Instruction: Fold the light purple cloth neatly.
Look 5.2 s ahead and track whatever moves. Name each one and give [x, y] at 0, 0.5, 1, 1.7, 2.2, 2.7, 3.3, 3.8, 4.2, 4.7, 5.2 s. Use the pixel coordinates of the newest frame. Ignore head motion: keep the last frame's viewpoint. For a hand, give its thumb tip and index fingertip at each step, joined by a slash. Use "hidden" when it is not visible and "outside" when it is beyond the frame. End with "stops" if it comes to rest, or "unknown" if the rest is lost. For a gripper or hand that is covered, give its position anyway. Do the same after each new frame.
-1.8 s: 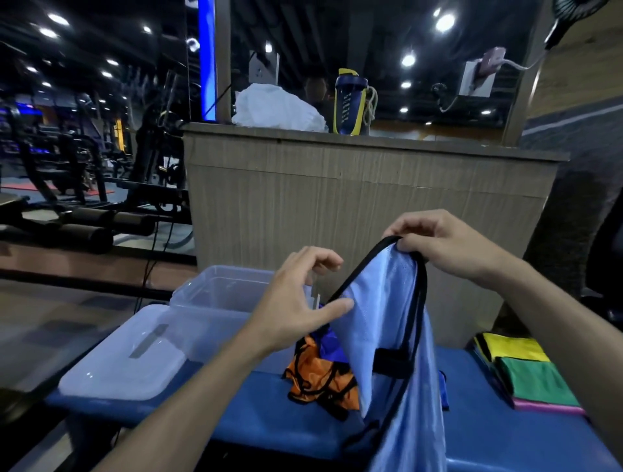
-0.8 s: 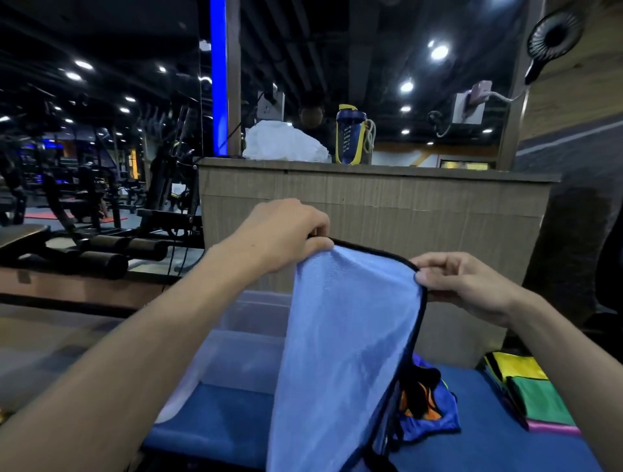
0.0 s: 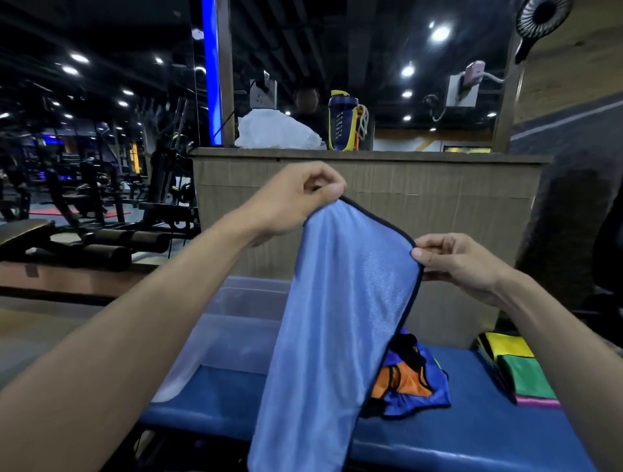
light purple satin cloth: [336, 341] [508, 411] [497, 358] [407, 403] [394, 386] [403, 387] [410, 407] [412, 404] [410, 401] [415, 401] [404, 385]
left hand: [341, 188]/[343, 190] [556, 259]/[566, 261] [407, 283]/[421, 287] [350, 361]/[347, 365] [487, 420]/[484, 413] [472, 419]/[472, 405] [460, 373]/[441, 369] [451, 348]/[450, 343] [448, 352]/[447, 348] [454, 343]/[449, 343] [485, 405]/[485, 400]
right hand: [408, 254]/[404, 257] [594, 310]/[613, 311] [434, 270]/[436, 272] [358, 329]/[351, 319] [580, 415]/[587, 420] [582, 394]/[582, 400] [551, 422]/[577, 434] [565, 426]/[574, 427] [561, 423]/[571, 421] [556, 406]/[571, 421] [557, 400]/[573, 414]

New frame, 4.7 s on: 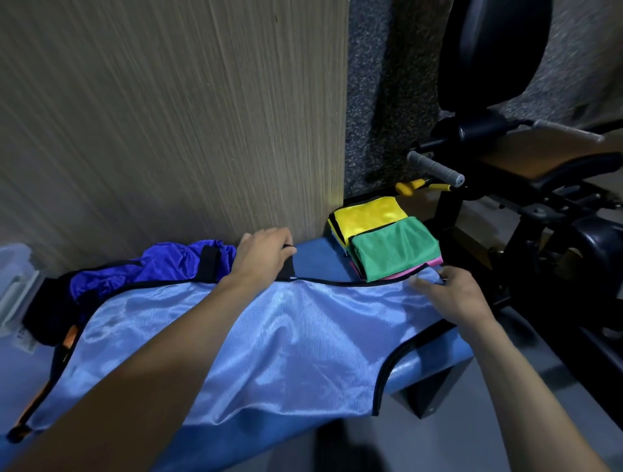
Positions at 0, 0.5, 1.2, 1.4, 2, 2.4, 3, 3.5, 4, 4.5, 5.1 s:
light purple satin cloth: [251, 350] [225, 345] [239, 352] [261, 363] [172, 371] [171, 362] [188, 354] [184, 355] [186, 352] stops
left hand: [293, 245]/[288, 247] [331, 325]/[332, 313] [351, 383]/[344, 369] [245, 319]/[245, 309] [65, 261]/[101, 272] [113, 296]/[106, 310] [78, 306]/[76, 303] [151, 304]/[148, 283] [143, 308]/[155, 280] [159, 284]/[172, 276] [185, 260]/[185, 266]
right hand: [409, 280]/[424, 292] [409, 275]/[425, 285] [417, 295]/[430, 302] [410, 286]/[412, 290] [104, 254]/[117, 252] [173, 292]/[167, 292] [247, 310]/[261, 322] [248, 296]/[261, 295] [254, 282]/[256, 293] [254, 264]/[260, 288] [250, 268]/[260, 289]

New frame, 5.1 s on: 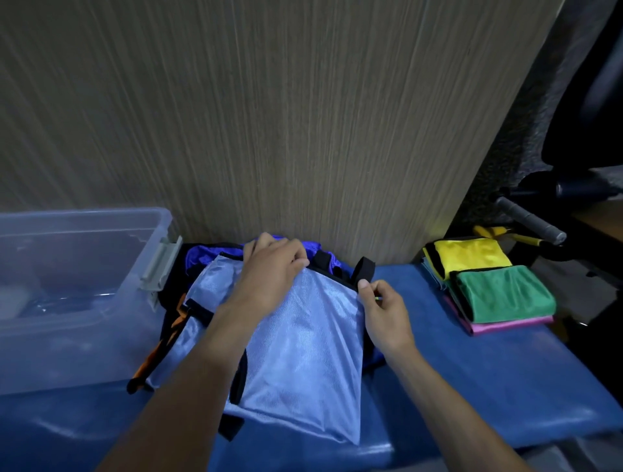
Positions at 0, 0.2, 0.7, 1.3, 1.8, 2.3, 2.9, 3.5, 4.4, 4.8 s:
light purple satin cloth: [287, 346] [286, 350] [282, 352] [391, 374] [426, 392] [429, 395] [358, 410] [338, 383] [350, 370] [414, 360]
left hand: [302, 258]/[300, 264] [296, 267]/[296, 267] [269, 296]/[270, 265] [378, 357]/[378, 315] [407, 372]/[407, 332] [405, 386]/[400, 333] [357, 311]/[360, 334] [308, 335]/[307, 319] [311, 406]/[341, 382] [365, 271]/[361, 237]
right hand: [361, 280]/[367, 304] [356, 293]/[365, 308] [355, 313]/[366, 332] [441, 336]/[452, 349] [471, 352]/[470, 363] [478, 362]/[468, 353] [349, 332]/[347, 324] outside/[341, 393] [382, 430]/[376, 416] [463, 325]/[463, 348]

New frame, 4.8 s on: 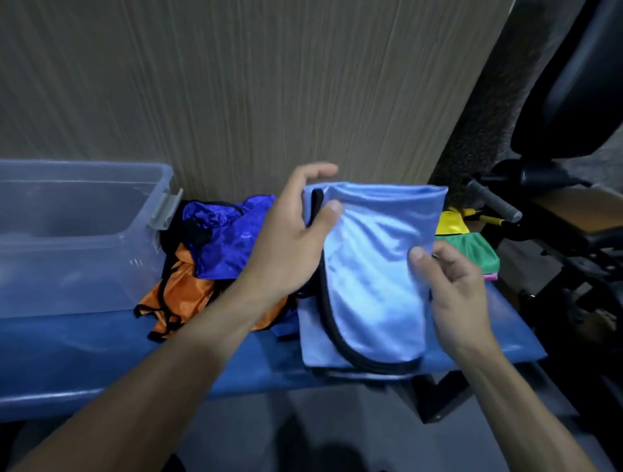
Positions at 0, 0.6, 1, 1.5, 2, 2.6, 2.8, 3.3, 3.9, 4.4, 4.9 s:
light purple satin cloth: [370, 274] [340, 298] [343, 299] [358, 292] [367, 291] [363, 294] [361, 285] [357, 286] [356, 292] stops
left hand: [336, 204]/[334, 178] [307, 246]/[307, 239] [309, 245]/[311, 239] [342, 253]/[318, 222] [366, 326]/[369, 306] [351, 320]/[354, 320] [375, 325]/[386, 308] [374, 340]/[362, 346] [340, 391]/[325, 348] [345, 365]/[345, 361] [344, 372]/[339, 365]
right hand: [410, 253]/[409, 270] [376, 331]/[382, 320] [380, 334]/[404, 326] [398, 326]/[406, 309] [404, 393]/[384, 345] [409, 367]/[393, 357] [412, 363]/[394, 357] [388, 326]/[397, 330] [391, 326]/[386, 325] [381, 342]/[361, 318] [376, 357]/[357, 321]

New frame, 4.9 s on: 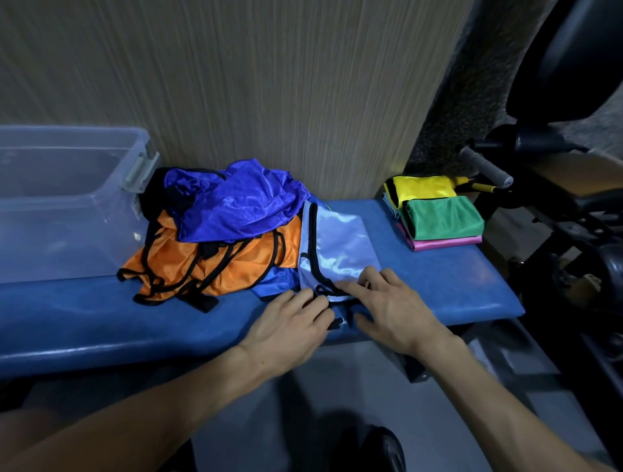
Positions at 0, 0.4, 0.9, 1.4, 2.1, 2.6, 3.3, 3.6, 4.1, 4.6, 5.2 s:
light purple satin cloth: [337, 253] [337, 254] [339, 253] [337, 252] [352, 287] [347, 280] [343, 277] [341, 279] [339, 281] [358, 281] [369, 274]
left hand: [324, 329]/[319, 322] [321, 279]/[307, 291] [318, 276]/[318, 278] [302, 292]/[318, 274] [318, 269]/[293, 290] [321, 262]/[299, 285] [310, 242]/[299, 257] [311, 250]/[295, 259] [301, 260]/[301, 270] [353, 272]/[355, 252] [357, 288]/[351, 255]
right hand: [355, 314]/[337, 281] [360, 332]/[332, 295] [357, 322]/[343, 284] [367, 304]/[348, 275] [386, 272]/[376, 269] [378, 265]/[378, 274] [374, 258]/[376, 271] [371, 259]/[375, 268] [371, 257]/[375, 270] [371, 256]/[377, 269] [375, 248]/[382, 256]

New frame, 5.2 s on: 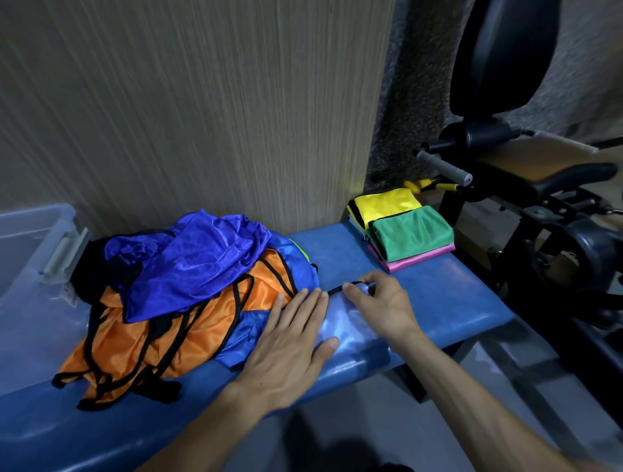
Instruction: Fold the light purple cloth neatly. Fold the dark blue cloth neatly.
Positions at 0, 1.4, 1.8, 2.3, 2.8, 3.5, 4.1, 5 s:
light purple satin cloth: [343, 321] [435, 281] stops
dark blue satin cloth: [190, 263] [190, 263] [192, 253] [260, 262] [235, 298] [255, 304] [266, 303] [254, 359]
left hand: [334, 335]/[323, 296] [249, 274]/[237, 255] [193, 275]/[206, 273] [215, 326]/[208, 285] [259, 363]/[268, 349] [226, 345]/[218, 330] [238, 325]/[247, 332] [260, 358]/[258, 355]
right hand: [347, 283]/[356, 289] [317, 260]/[322, 254] [204, 292]/[212, 242] [340, 200]/[320, 201] [288, 263]/[304, 262] [311, 218]/[296, 219] [359, 231]/[363, 232] [279, 292]/[259, 283]

